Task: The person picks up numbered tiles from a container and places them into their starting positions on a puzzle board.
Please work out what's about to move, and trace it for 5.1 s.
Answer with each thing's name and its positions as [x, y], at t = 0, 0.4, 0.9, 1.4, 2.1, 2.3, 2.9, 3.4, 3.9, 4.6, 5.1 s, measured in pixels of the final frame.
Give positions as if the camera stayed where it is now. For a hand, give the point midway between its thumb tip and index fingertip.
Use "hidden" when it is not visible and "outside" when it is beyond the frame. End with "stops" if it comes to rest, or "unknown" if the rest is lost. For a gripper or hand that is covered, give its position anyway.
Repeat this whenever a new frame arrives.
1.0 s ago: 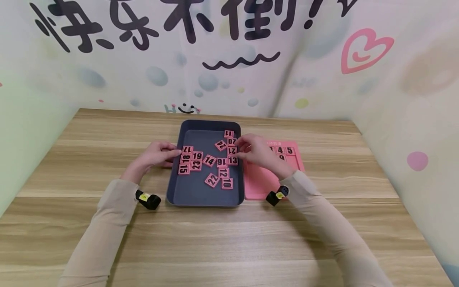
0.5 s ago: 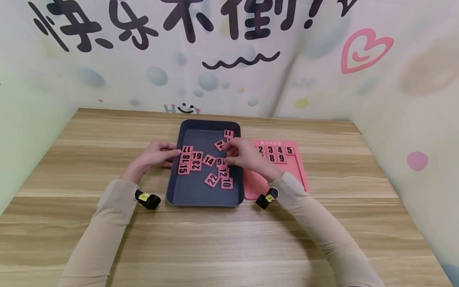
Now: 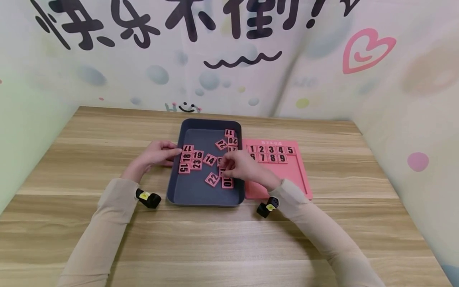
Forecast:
pink number 10 tile: [228, 183] [228, 183] [228, 183] [220, 181] [217, 179] [219, 175] [251, 172] [278, 177] [284, 177] [284, 175] [292, 173]
right hand: [221, 171] [221, 182] [225, 184] [216, 180] [217, 177] [220, 175] [253, 173] [278, 178] [284, 179] [284, 178] [293, 176]

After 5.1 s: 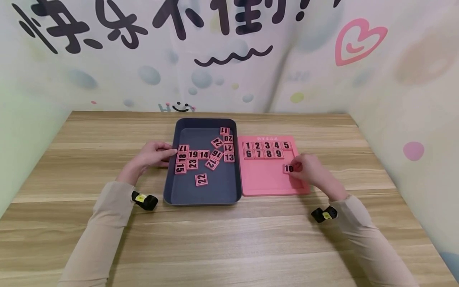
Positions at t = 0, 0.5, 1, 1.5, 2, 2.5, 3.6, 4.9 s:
pink number 10 tile: [288, 168] [290, 162] [288, 154] stops
pink number 11 tile: [224, 131] [224, 131] [224, 131] [224, 131] [224, 131] hidden hidden [215, 134]
right hand: [289, 172] [291, 163] [291, 155] [286, 151] [244, 144] [215, 140] [215, 130] [214, 133]

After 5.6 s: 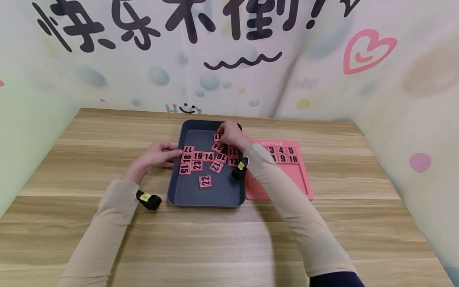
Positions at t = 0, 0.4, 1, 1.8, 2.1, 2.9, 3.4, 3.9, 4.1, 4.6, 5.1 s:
pink number 11 tile: [219, 137] [220, 132] [248, 145] [261, 173] [262, 175] [262, 173] [263, 173] [264, 172] [264, 171] [264, 171] [260, 169]
right hand: [217, 136] [218, 133] [246, 147] [260, 176] [260, 175] [258, 175] [260, 171] stops

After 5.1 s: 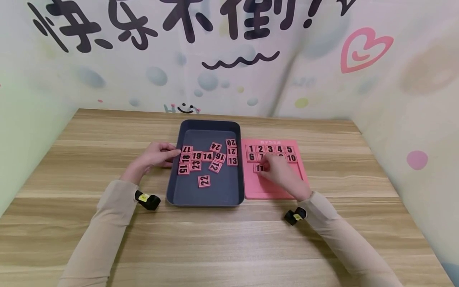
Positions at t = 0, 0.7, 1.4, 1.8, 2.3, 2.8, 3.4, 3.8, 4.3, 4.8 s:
pink number 12 tile: [215, 166] [215, 166] [215, 166] [215, 166] [215, 166] [215, 167] [214, 167] [230, 166] [262, 173] [267, 178]
right hand: [258, 169] [251, 164] [217, 144] [214, 149] [214, 163] [216, 168] [215, 168] [232, 167] [263, 175] [270, 178]

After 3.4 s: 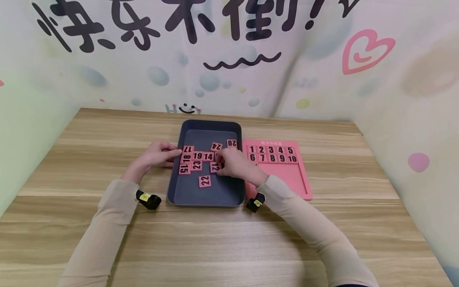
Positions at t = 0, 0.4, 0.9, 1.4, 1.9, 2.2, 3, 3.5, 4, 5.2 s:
pink number 12 tile: [215, 167] [231, 166] [263, 173] [268, 179] [267, 177] [265, 169] stops
pink number 13 tile: [233, 161] [233, 161] [233, 161] [233, 161] [233, 161] [233, 161] [233, 161] [233, 161] hidden [224, 169]
right hand: [216, 168] [233, 167] [264, 176] [271, 179] [268, 180] [267, 173] [258, 159] [227, 154] [222, 160] [224, 170]

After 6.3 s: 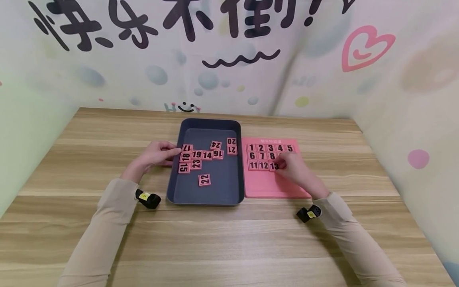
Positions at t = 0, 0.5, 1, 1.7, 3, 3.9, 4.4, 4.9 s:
pink number 14 tile: [207, 155] [207, 155] [207, 155] [207, 156] [251, 152] [285, 167] stops
right hand: [275, 168] [268, 160] [217, 148] [204, 153] [247, 153] [285, 168] [284, 164] [248, 147]

